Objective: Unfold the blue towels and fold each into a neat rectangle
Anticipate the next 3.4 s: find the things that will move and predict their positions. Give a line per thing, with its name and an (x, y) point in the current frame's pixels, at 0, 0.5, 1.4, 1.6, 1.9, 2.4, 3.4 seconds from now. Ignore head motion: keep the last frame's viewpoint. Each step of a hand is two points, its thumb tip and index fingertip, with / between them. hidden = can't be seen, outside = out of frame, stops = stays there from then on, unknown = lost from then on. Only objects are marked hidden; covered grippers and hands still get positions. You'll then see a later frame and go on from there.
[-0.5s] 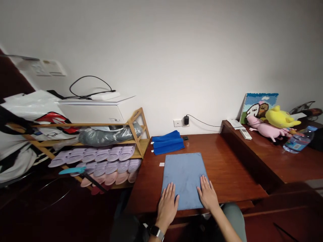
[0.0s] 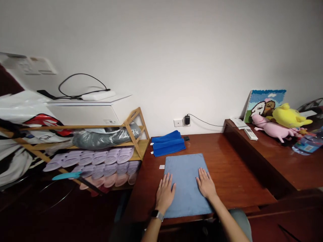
light blue-gray towel: (187, 182) (187, 182) (187, 182) (187, 182) (198, 182) (214, 173) (218, 144)
left hand: (174, 185)/(173, 175) (182, 164)/(183, 159) (180, 191)/(182, 178) (185, 190)/(185, 179) (186, 190)/(185, 179) (153, 180)/(152, 171) (152, 184)/(153, 175)
right hand: (197, 178)/(197, 170) (185, 162)/(186, 156) (193, 184)/(195, 173) (197, 185)/(197, 175) (205, 184)/(204, 174) (210, 177)/(211, 169) (215, 151)/(217, 146)

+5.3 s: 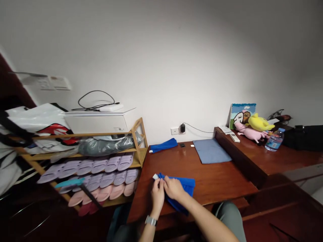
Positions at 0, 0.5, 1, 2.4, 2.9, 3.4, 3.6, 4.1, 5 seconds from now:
royal blue towel: (178, 191) (175, 162) (182, 160) (186, 182) stops
left hand: (160, 178)/(162, 180) (113, 153)/(115, 155) (71, 144)/(68, 142) (152, 200)/(150, 191) (163, 196)/(163, 186) (181, 174)/(181, 168) (183, 173)/(183, 166) (155, 174)/(154, 168) (158, 175)/(156, 169)
right hand: (165, 178)/(166, 181) (235, 136)/(233, 142) (264, 134)/(261, 133) (211, 187)/(210, 178) (206, 189)/(207, 181) (194, 178)/(195, 170) (192, 171)/(193, 164) (209, 168)/(210, 163) (202, 169)/(202, 163)

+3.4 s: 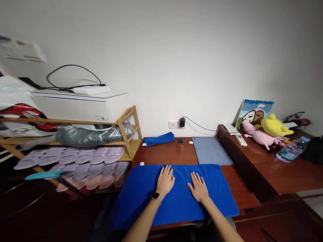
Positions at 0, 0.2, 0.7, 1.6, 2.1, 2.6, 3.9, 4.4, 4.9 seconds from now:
royal blue towel: (177, 193) (177, 193) (177, 193) (177, 193) (177, 193) (177, 193) (181, 191) (180, 187) (175, 196)
left hand: (174, 175)/(175, 167) (177, 174)/(178, 166) (147, 170)/(147, 163) (150, 172)/(149, 164) (155, 177)/(155, 168) (139, 188)/(139, 178) (210, 215)/(211, 213) unknown
right hand: (188, 181)/(191, 172) (187, 173)/(189, 165) (206, 171)/(209, 164) (199, 171)/(200, 164) (207, 173)/(208, 165) (206, 178)/(207, 171) (224, 166)/(222, 165) (220, 163)/(220, 165) (214, 159)/(214, 161)

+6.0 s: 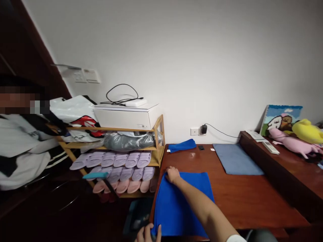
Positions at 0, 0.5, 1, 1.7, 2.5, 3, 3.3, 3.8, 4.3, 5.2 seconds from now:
royal blue towel: (182, 203) (203, 199) (256, 215) (234, 197) (210, 192) stops
right hand: (166, 176)/(165, 174) (208, 161)/(212, 163) (252, 162)/(244, 162) (254, 186)/(250, 187) (219, 159)/(217, 161) (207, 176)/(206, 168) (201, 171)/(201, 164) (209, 169)/(211, 162) (204, 171)/(206, 164) (206, 182)/(207, 173)

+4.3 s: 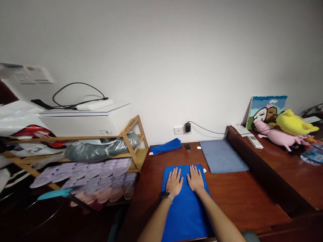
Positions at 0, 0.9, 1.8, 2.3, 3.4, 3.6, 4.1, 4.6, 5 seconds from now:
left hand: (181, 177)/(180, 168) (178, 198)/(176, 185) (184, 218)/(182, 202) (178, 225)/(176, 206) (183, 236)/(184, 219) (181, 230)/(183, 212) (182, 204)/(182, 191) (180, 188)/(180, 177) (176, 180)/(175, 172)
right hand: (188, 173)/(190, 166) (188, 187)/(190, 176) (188, 208)/(191, 193) (197, 220)/(199, 203) (191, 233)/(191, 215) (194, 237)/(193, 217) (190, 203)/(192, 190) (186, 187)/(187, 177) (193, 177)/(195, 169)

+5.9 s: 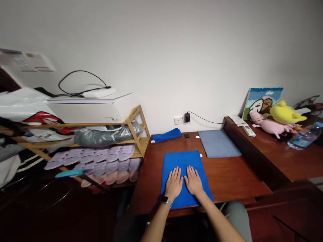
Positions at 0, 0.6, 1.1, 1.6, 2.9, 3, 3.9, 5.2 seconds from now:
royal blue towel: (184, 177) (184, 177) (184, 177) (184, 177) (192, 183) (191, 179) (218, 144) (210, 147)
left hand: (182, 179)/(181, 170) (181, 185)/(180, 174) (181, 185)/(178, 174) (183, 185)/(181, 175) (174, 164)/(173, 160) (180, 158)/(176, 155) (214, 133)/(215, 131) (153, 169)/(153, 163)
right hand: (185, 177)/(187, 168) (187, 183)/(189, 173) (189, 185)/(191, 174) (189, 186)/(190, 174) (218, 183)/(218, 176) (218, 184)/(217, 179) (235, 154)/(237, 151) (164, 139)/(163, 137)

